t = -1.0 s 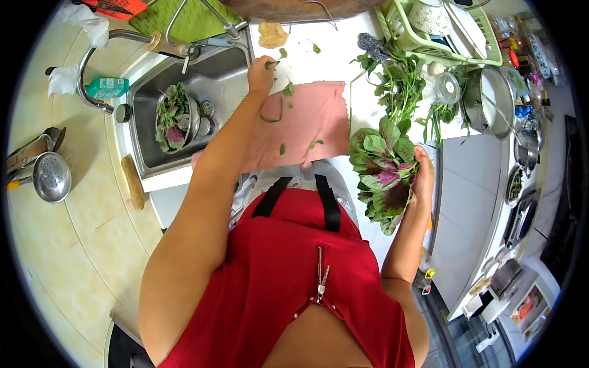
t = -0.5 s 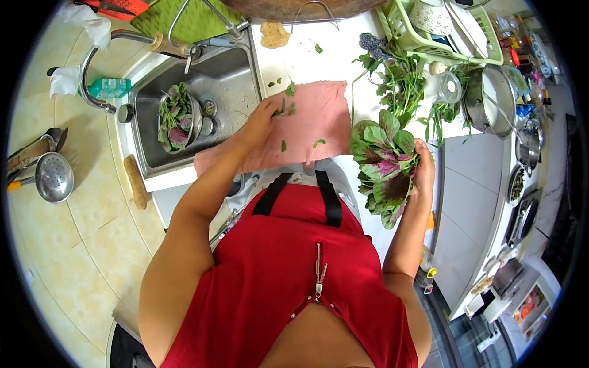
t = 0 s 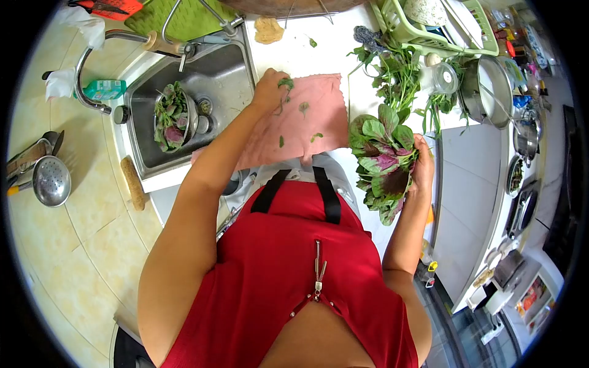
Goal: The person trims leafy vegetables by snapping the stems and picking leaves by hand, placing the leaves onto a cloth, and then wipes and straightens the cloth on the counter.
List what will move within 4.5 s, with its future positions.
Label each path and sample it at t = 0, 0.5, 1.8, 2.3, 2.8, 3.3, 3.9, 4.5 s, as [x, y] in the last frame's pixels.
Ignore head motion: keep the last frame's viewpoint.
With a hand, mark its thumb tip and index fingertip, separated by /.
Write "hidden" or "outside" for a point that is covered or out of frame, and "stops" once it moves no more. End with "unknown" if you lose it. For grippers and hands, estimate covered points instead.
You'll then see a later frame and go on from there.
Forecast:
bunch of green and purple amaranth leaves: [383, 161] [385, 163] [391, 165] [390, 162] [396, 175] [401, 176] [396, 166] [391, 163]
small green leaf sprig: [285, 84] hidden [282, 84] [298, 51] [361, 54] [421, 67] hidden hidden
small green leaf with stalk: [312, 42] [312, 42] [312, 42] [312, 42] [303, 53] hidden hidden hidden
left hand: [285, 85]/[285, 77] [308, 109]/[311, 103] [283, 87]/[283, 79] [300, 56]/[300, 49] [299, 55]/[298, 52] [427, 82]/[415, 55] [345, 68]/[326, 48] [363, 79]/[345, 62]
right hand: [417, 139]/[410, 136] [419, 143]/[412, 140] [426, 146]/[419, 143] [424, 144]/[416, 141] [430, 163]/[424, 159] [435, 163]/[427, 159] [430, 146]/[423, 143] [425, 143]/[417, 139]

